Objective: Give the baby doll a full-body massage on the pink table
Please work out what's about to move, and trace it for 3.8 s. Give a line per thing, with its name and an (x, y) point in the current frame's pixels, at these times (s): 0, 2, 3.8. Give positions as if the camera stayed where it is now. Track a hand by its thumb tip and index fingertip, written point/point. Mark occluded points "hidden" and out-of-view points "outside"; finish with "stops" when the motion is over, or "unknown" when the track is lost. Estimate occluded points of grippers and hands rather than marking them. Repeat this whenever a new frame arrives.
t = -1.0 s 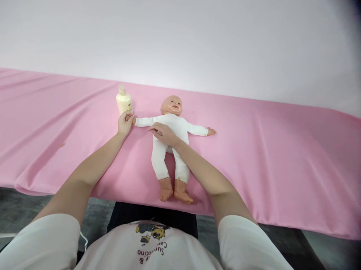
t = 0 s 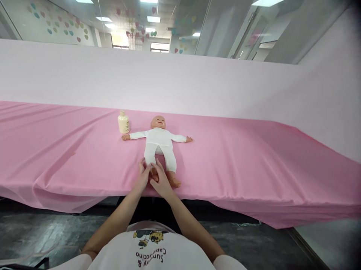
left hand: (151, 164)/(146, 157) (147, 163)/(151, 165) (143, 165)/(154, 165)
right hand: (150, 179)/(149, 162) (145, 185)/(143, 170) (154, 177)/(151, 177)

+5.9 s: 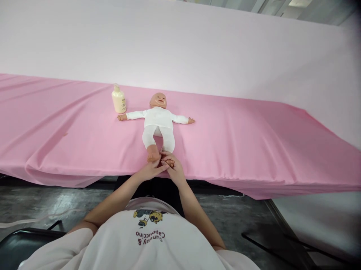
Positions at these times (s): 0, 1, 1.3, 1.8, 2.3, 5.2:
left hand: (166, 165)/(164, 150) (166, 167)/(169, 150) (165, 167)/(170, 150) (164, 169)/(172, 160) (158, 94)/(154, 88) (137, 100)/(147, 107)
right hand: (163, 162)/(162, 162) (170, 156)/(166, 158) (178, 155)/(167, 159) (171, 155)/(165, 155) (168, 159)/(161, 154) (164, 138)/(169, 129)

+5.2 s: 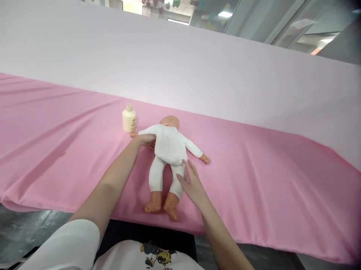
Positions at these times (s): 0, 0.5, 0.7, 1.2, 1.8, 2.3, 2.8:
left hand: (150, 123)/(159, 130) (124, 104)/(135, 102) (138, 104)/(151, 114) (172, 139)/(174, 134) (166, 158)/(168, 154) (170, 141)/(168, 143) (170, 155)/(170, 152)
right hand: (177, 173)/(182, 159) (159, 157)/(160, 154) (158, 150)/(158, 147) (163, 148)/(165, 139) (171, 151)/(168, 152) (176, 143)/(172, 143) (178, 157)/(173, 155)

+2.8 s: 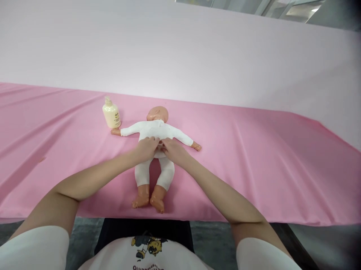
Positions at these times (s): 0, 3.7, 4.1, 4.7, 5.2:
baby doll in white bodysuit: (156, 141) hidden hidden outside outside
smartphone in pink case: hidden hidden (61, 234) (116, 221) (118, 223)

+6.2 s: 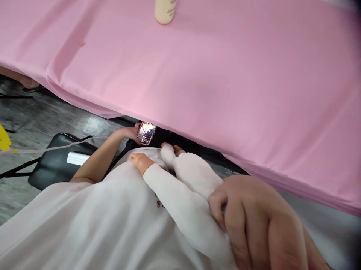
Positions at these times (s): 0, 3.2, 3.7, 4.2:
left hand: (141, 146)/(144, 125) (145, 134)/(140, 129) (145, 129)/(140, 129) (145, 132)/(140, 129)

